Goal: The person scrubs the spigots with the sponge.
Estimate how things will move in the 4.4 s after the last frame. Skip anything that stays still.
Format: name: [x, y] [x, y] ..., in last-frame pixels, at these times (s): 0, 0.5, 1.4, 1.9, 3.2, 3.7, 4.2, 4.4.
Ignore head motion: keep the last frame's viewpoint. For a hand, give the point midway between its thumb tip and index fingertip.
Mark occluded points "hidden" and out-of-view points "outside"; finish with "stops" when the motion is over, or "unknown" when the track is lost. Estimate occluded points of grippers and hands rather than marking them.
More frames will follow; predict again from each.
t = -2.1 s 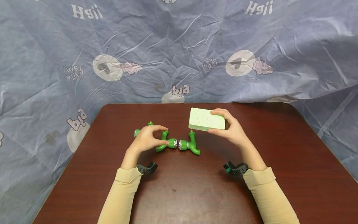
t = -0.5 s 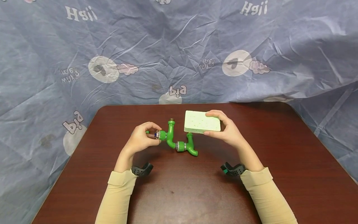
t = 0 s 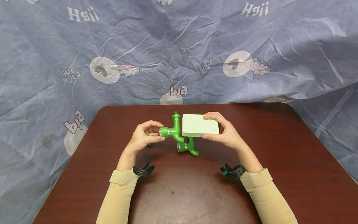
pale green sponge: [200, 125] [195, 130] [196, 127] [196, 130] [190, 128] [201, 118] [208, 113] [209, 114]
green plastic spigot: [173, 131] [175, 133] [175, 132] [175, 132] [188, 114] [184, 131] [186, 133] [183, 131]
left hand: [167, 134] [175, 136] [174, 134] [174, 134] [178, 131] [177, 131] [178, 133] [175, 131]
right hand: [208, 128] [203, 133] [204, 131] [204, 133] [199, 132] [210, 123] [217, 116] [217, 116]

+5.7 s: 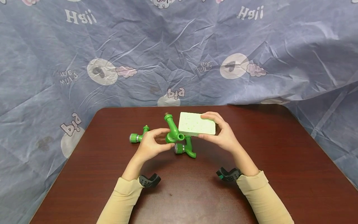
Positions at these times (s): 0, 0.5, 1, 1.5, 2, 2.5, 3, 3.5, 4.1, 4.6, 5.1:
pale green sponge: [197, 124] [194, 126] [192, 126] [195, 122] [199, 120] [198, 124] [201, 125] [204, 120] [204, 120] [198, 122] [190, 126]
green plastic spigot: [174, 132] [174, 134] [176, 139] [179, 138] [175, 131] [175, 130] [176, 127] [175, 125] [176, 129] [176, 137] [176, 138]
left hand: [176, 138] [179, 141] [179, 139] [181, 142] [177, 138] [178, 137] [177, 133] [171, 130] [171, 131] [175, 133] [176, 133]
right hand: [205, 127] [202, 129] [201, 131] [204, 126] [207, 124] [206, 127] [209, 127] [213, 123] [212, 123] [206, 125] [196, 128]

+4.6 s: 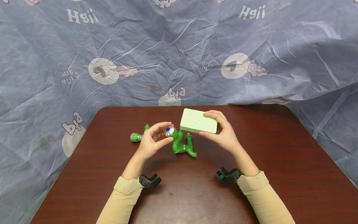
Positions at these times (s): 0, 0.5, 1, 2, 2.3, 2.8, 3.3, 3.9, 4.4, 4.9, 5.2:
pale green sponge: [199, 122] [191, 125] [190, 126] [190, 130] [188, 133] [192, 129] [191, 130] [192, 131] [192, 131] [194, 131] [196, 128]
green plastic spigot: [177, 137] [177, 137] [179, 138] [166, 131] [166, 133] [170, 132] [169, 133] [170, 132] [170, 133] [172, 135] [176, 136]
left hand: [176, 132] [177, 132] [180, 133] [168, 127] [171, 128] [172, 132] [171, 129] [172, 128] [171, 128] [172, 128] [174, 133]
right hand: [207, 125] [197, 128] [196, 129] [197, 133] [196, 136] [199, 132] [199, 133] [199, 134] [199, 134] [201, 133] [203, 131]

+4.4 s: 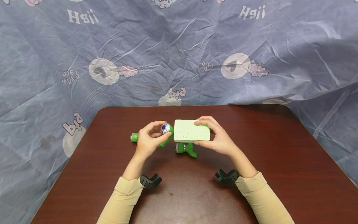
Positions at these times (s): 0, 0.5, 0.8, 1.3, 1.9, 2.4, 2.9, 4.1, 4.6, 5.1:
pale green sponge: [192, 131] [194, 131] [196, 128] [196, 127] [197, 130] [195, 125] [197, 137] [195, 127] stops
green plastic spigot: [170, 133] [172, 135] [176, 136] [178, 138] [176, 133] [175, 134] [176, 126] [176, 133] [174, 132] [177, 141]
left hand: [171, 128] [172, 128] [174, 133] [174, 135] [173, 129] [174, 129] [170, 126] [178, 134] [176, 131] [176, 130]
right hand: [199, 134] [201, 133] [203, 131] [203, 130] [205, 133] [203, 130] [205, 138] [203, 131] stops

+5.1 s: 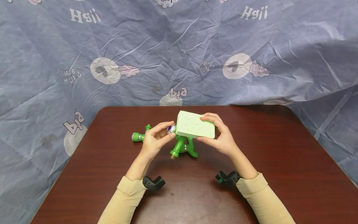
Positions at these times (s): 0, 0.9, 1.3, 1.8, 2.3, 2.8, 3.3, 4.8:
green plastic spigot: [179, 141] [172, 138] [170, 137] [169, 138] [172, 139] [172, 138] [172, 151] [173, 138]

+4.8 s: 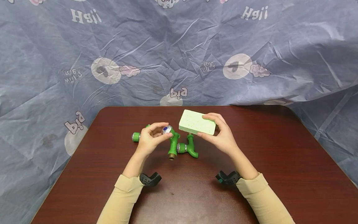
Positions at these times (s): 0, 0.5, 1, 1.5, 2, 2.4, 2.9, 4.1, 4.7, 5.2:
pale green sponge: [197, 123] [202, 120] [204, 119] [205, 118] [204, 119] [204, 119] hidden [204, 119] stops
green plastic spigot: [138, 137] [138, 137] [138, 137] [138, 137] [138, 137] [138, 137] [138, 137] [145, 137] [145, 136] [151, 128]
left hand: [173, 130] [166, 130] [166, 133] [167, 136] [168, 139] [164, 136] [145, 128] [139, 134] [141, 136] [144, 129]
right hand: [205, 126] [210, 123] [212, 122] stops

